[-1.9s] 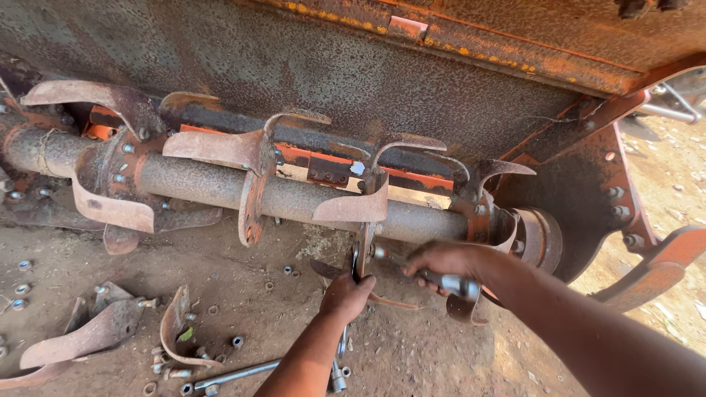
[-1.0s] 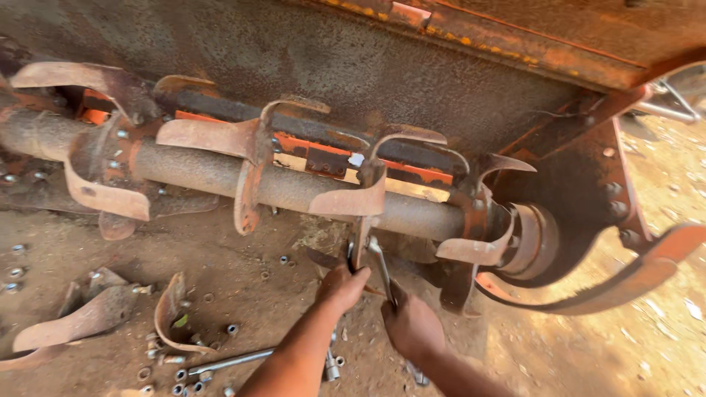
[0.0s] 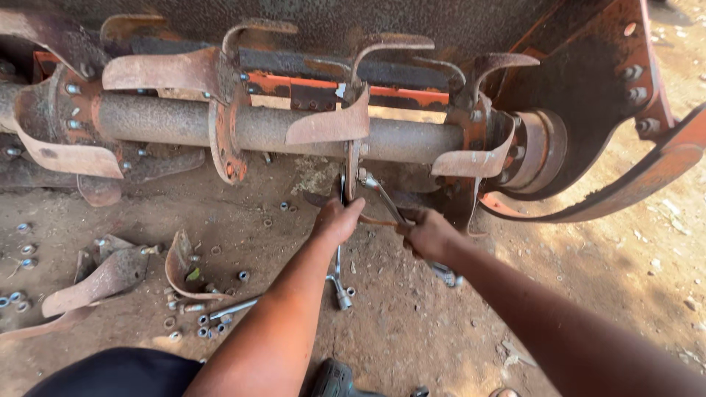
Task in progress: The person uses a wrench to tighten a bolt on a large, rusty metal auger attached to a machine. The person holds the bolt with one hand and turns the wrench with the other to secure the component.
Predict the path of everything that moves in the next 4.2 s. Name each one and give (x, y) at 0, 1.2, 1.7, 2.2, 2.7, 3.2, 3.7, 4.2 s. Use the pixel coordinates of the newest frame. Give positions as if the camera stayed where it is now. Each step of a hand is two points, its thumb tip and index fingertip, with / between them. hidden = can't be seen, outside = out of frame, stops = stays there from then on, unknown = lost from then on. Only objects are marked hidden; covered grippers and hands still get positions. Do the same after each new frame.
long silver offset ring wrench: (406, 226) (415, 194) (401, 177) (373, 257) (386, 257) (415, 210) (408, 165) (405, 170)
short dark steel spanner: (342, 194) (338, 207) (339, 208) (340, 212) (341, 212) (339, 204) stops
left hand: (362, 200)/(346, 190) (354, 216)/(329, 193) (359, 218)/(331, 191) (358, 224)/(328, 199) (359, 221)/(333, 197) (357, 218)/(330, 190) (357, 218)/(329, 189) (354, 216)/(332, 197)
right hand: (396, 228)/(397, 216) (399, 195)/(398, 201) (377, 186)/(393, 197) (368, 263)/(377, 228) (379, 266)/(390, 241) (400, 208)/(399, 214) (391, 174)/(397, 185) (388, 175)/(390, 186)

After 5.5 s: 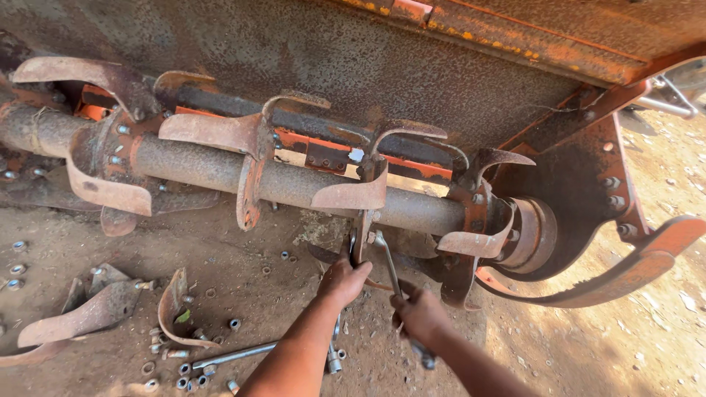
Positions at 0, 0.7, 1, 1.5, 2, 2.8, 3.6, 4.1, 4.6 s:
long silver offset ring wrench: (399, 296) (414, 229) (409, 271) (381, 308) (398, 311) (422, 262) (413, 243) (396, 265) (384, 311)
short dark steel spanner: (351, 251) (350, 248) (352, 250) (350, 260) (349, 257) (348, 258) (349, 253) (351, 255) (344, 265)
right hand: (391, 299)/(394, 284) (398, 233)/(399, 241) (395, 265)/(394, 258) (374, 320)/(384, 286) (388, 318)/(398, 304) (413, 261)/(411, 269) (383, 245)/(411, 255) (393, 285)/(405, 280) (382, 325)/(402, 284)

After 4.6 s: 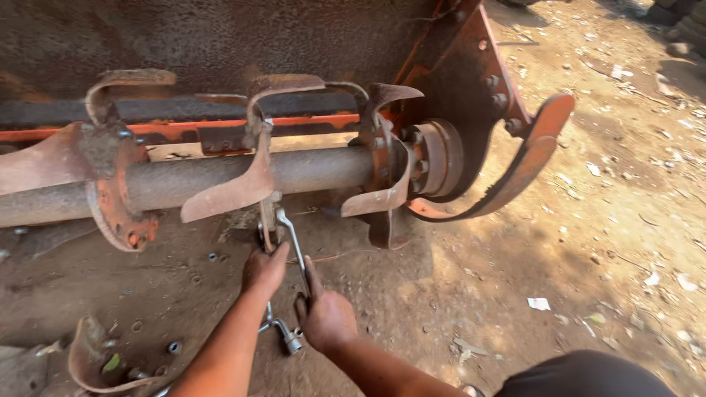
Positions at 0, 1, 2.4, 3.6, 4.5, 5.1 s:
long silver offset ring wrench: (303, 278) (328, 232) (313, 213) (305, 276) (335, 230) (316, 206)
left hand: (291, 237)/(265, 221) (282, 240)/(252, 216) (291, 233)/(278, 237) (287, 236)/(273, 236) (285, 237)/(259, 219) (282, 234)/(250, 216)
right hand: (305, 292)/(316, 246) (313, 235)/(318, 243) (280, 214)/(311, 220) (305, 297)/(309, 263) (336, 246)/(334, 239) (311, 212)/(326, 216)

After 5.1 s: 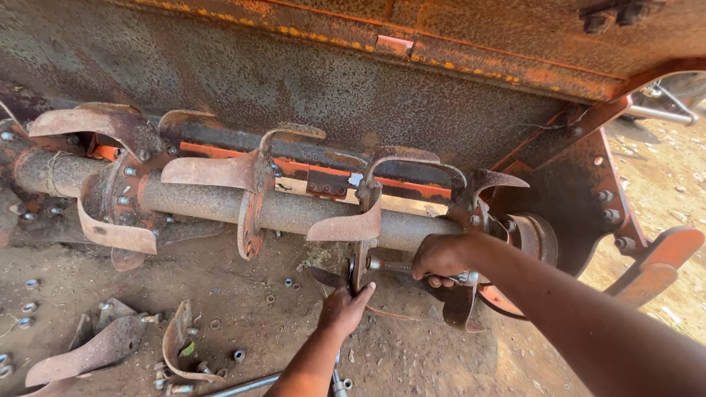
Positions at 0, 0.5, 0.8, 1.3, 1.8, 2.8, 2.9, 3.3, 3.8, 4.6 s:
long silver offset ring wrench: (419, 271) (414, 273) (409, 278) (389, 319) (392, 323) (425, 279) (424, 267) (419, 252) (418, 256) (409, 281)
right hand: (414, 276)/(427, 283) (403, 275)/(416, 280) (402, 283)/(416, 292) (380, 344)/(393, 337) (388, 342)/(395, 322) (417, 280)/(415, 286) (412, 270)/(415, 278) (410, 260)/(414, 267) (404, 256)/(413, 267) (399, 286)/(411, 297)

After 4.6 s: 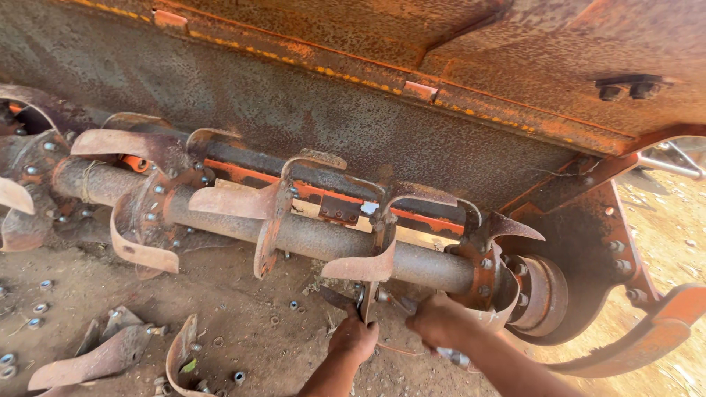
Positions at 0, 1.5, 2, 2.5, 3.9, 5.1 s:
long silver offset ring wrench: (419, 322) (384, 349) (382, 359) (388, 371) (425, 317) (394, 363)
short dark steel spanner: (360, 307) (354, 314) (349, 321) (353, 329) (354, 318) (353, 320)
left hand: (372, 323)/(350, 305) (357, 322)/(352, 352) (356, 326)/(345, 351) (361, 329)/(348, 345) (376, 320)/(353, 301) (361, 319)/(349, 343)
right hand: (409, 327)/(420, 338) (370, 375)/(380, 366) (378, 385)/(387, 375) (379, 388)/(386, 379) (411, 319)/(414, 327) (385, 387)/(398, 384)

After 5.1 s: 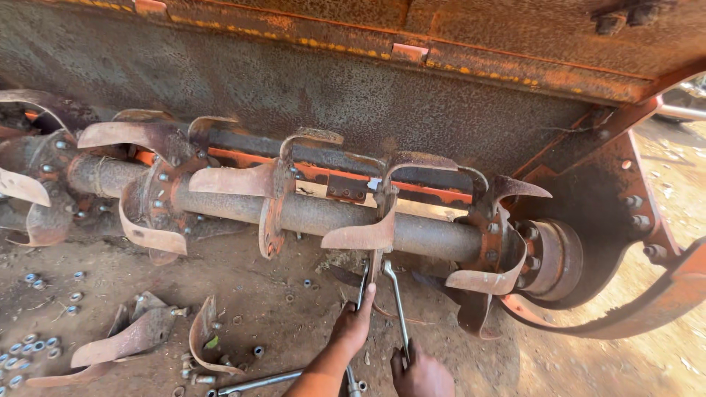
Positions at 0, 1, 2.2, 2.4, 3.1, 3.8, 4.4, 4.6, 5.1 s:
long silver offset ring wrench: (404, 331) (407, 336) (428, 309) (434, 295) (417, 237) (421, 239) (423, 273) (424, 280) (411, 322)
left hand: (368, 291)/(360, 315) (387, 289)/(363, 268) (382, 294)/(357, 268) (382, 293)/(357, 267) (375, 267)/(360, 268) (374, 275)/(364, 267) stops
right hand: (396, 354)/(408, 350) (404, 354)/(405, 343) (424, 320)/(428, 326) (429, 303)/(438, 316) (418, 216)/(435, 215) (417, 233)/(443, 230) (419, 280)/(439, 280) (418, 285)/(426, 280) (409, 346)/(419, 339)

